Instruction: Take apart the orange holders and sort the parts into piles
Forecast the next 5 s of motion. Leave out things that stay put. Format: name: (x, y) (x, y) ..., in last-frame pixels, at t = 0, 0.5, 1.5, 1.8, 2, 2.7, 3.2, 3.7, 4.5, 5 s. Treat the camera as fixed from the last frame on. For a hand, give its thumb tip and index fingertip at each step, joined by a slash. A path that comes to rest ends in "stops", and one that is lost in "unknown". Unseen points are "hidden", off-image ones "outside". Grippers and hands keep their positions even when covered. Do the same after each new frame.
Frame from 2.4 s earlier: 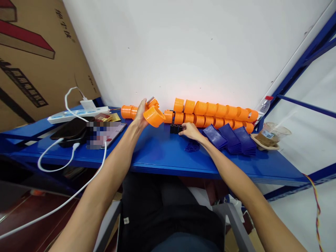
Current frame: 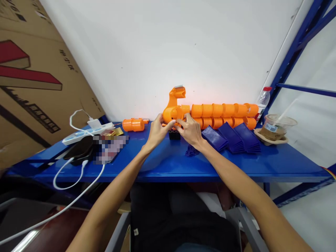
orange tape dispenser holder: (173, 109) (144, 118) (151, 126) (147, 125) stops
orange tape dispenser holder: (166, 123) (166, 123) (166, 123) (166, 123) (166, 123) (166, 123) (166, 123) (163, 125) (176, 145) (174, 146)
left hand: (177, 121)/(170, 116) (145, 121)/(139, 113) (152, 133)/(154, 122) (148, 131)/(149, 120) (147, 130)/(148, 120) (142, 130)/(145, 118) (157, 129)/(161, 112) (162, 130)/(164, 121) (179, 162)/(180, 139) (168, 117)/(172, 128)
right hand: (174, 124)/(174, 121) (177, 118)/(175, 114) (179, 118)/(178, 117) (178, 118)/(178, 117) (178, 119)/(177, 118) (179, 118)/(178, 118) (189, 111)/(185, 110) (187, 114)/(183, 112) (174, 124)/(177, 121) (173, 125)/(175, 122)

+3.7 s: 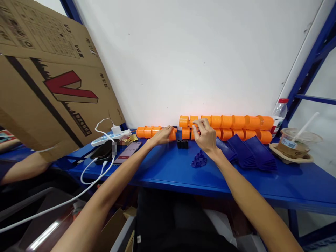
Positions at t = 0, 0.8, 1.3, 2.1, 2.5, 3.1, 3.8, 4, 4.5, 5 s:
orange tape dispenser holder: (172, 134) (183, 156) (182, 156) (161, 139) (171, 143) (174, 146) (177, 151) (171, 140) (164, 136) (164, 136)
black plastic roller: hidden (180, 132) (178, 132) (166, 121) (175, 126) (178, 129) (183, 131) (194, 126) (190, 144) (190, 143)
small blue plastic clip: hidden (187, 131) (183, 132) (198, 143) (203, 153) hidden hidden hidden hidden hidden
left hand: (171, 139)/(174, 131) (184, 172)/(186, 149) (176, 128)/(179, 138) (167, 121)/(167, 124) (174, 123)/(178, 129) (176, 127)/(180, 129) (180, 126)/(183, 136) (164, 121)/(172, 125) (155, 121)/(164, 124) (156, 120)/(164, 123)
right hand: (194, 125)/(191, 124) (182, 134)/(185, 132) (181, 136)/(183, 132) (196, 142)/(201, 145) (205, 153)/(208, 154) (192, 132)/(189, 132) (186, 133)/(188, 134) (197, 127)/(195, 125) (192, 146)/(189, 141) (191, 146)/(188, 141)

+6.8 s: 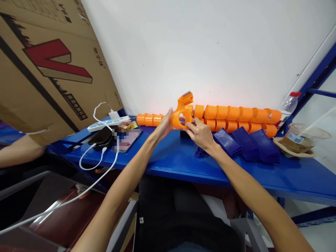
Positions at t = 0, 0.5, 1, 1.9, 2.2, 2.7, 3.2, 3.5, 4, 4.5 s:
orange tape dispenser holder: (182, 115) (176, 104) (135, 99) (145, 107) stops
orange tape dispenser holder: (189, 110) (189, 110) (189, 110) (189, 110) (189, 110) (189, 110) (188, 111) (180, 105) (192, 130) (197, 133)
small blue plastic clip: hidden hidden hidden hidden hidden hidden hidden (186, 104) (199, 114) (202, 113)
left hand: (174, 106)/(183, 113) (173, 112)/(167, 105) (133, 96)/(129, 94) (145, 103)/(142, 102) (146, 105)/(142, 104) (162, 103)/(164, 95) (183, 116)/(188, 108) (174, 111)/(181, 103) (183, 138)/(199, 126) (189, 118)/(184, 110)
right hand: (184, 128)/(184, 127) (186, 125)/(183, 117) (187, 124)/(185, 122) (186, 126)/(184, 124) (187, 125)/(185, 123) (200, 116)/(196, 115) (206, 114)/(202, 112) (206, 114)/(201, 113) (195, 118)/(197, 121) (203, 117)/(202, 119)

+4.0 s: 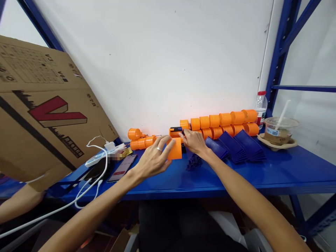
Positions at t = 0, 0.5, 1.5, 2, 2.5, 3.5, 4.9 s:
orange tape dispenser holder: (175, 146) (184, 147) (155, 145) (157, 143) (159, 146) (161, 157) (153, 144)
black plastic roller: (175, 130) (179, 127) (166, 129) (159, 132) (161, 132) (171, 138) (187, 146)
small blue plastic clip: (180, 129) (185, 127) (188, 130) (188, 153) (190, 159) hidden hidden
left hand: (168, 154)/(177, 141) (168, 136)/(166, 129) (166, 128)/(167, 132) (158, 132)/(161, 133) (159, 131)/(164, 133) (172, 134)/(173, 140) (150, 129)/(157, 130)
right hand: (179, 133)/(182, 134) (186, 130)/(187, 132) (187, 131)/(186, 130) (190, 154)/(192, 153) (191, 159)/(193, 158) (175, 139)/(175, 140) (188, 150)/(185, 145)

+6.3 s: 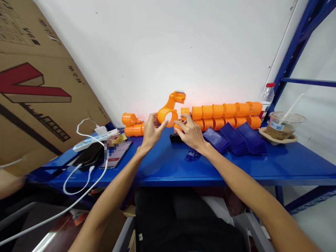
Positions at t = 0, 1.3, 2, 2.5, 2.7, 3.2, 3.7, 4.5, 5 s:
orange tape dispenser holder: (169, 113) (138, 116) (136, 119) stops
orange tape dispenser holder: (177, 127) (177, 127) (177, 127) (179, 126) (173, 125) (175, 134) (188, 140) (167, 143) (157, 133)
black plastic roller: hidden hidden hidden hidden hidden (170, 118) (176, 119) (175, 124) (156, 117)
small blue plastic clip: hidden hidden hidden hidden hidden (176, 117) (183, 119) (183, 124) (186, 127)
left hand: (167, 120)/(161, 115) (139, 110)/(135, 111) (159, 112)/(157, 110) (176, 133)/(178, 123) (170, 132)/(173, 122) (174, 146)/(172, 126) (173, 139)/(164, 121) (175, 118)/(171, 130) (154, 114)/(157, 122)
right hand: (176, 128)/(173, 124) (178, 126)/(176, 125) (205, 106)/(198, 101) (202, 109)/(199, 102) (202, 109)/(199, 102) (177, 123)/(180, 124) (184, 121)/(184, 123) (183, 125)/(183, 125) (185, 126)/(189, 129)

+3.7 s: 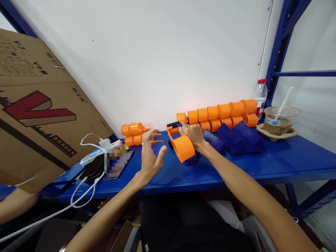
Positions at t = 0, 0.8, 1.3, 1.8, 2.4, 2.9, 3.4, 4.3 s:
orange tape dispenser holder: (182, 145) (161, 150) (151, 142) (150, 142) (152, 148) (154, 158) (153, 143) hidden
black plastic roller: (172, 125) (170, 130) (153, 125) (152, 125) (159, 128) (169, 136) (179, 122) (184, 131)
small blue plastic clip: (178, 125) (179, 129) (182, 132) (183, 152) hidden hidden hidden hidden
left hand: (166, 145)/(157, 129) (170, 124)/(167, 136) (151, 123)/(154, 130) (150, 125)/(153, 129) (158, 123)/(161, 129) (169, 130)/(169, 141) (151, 123)/(159, 124) unknown
right hand: (179, 127)/(180, 129) (178, 131)/(180, 130) (181, 131)/(185, 134) (183, 149)/(181, 152) (179, 141)/(177, 144) (170, 138)/(171, 138) (184, 120)/(183, 123) (184, 126)/(185, 129)

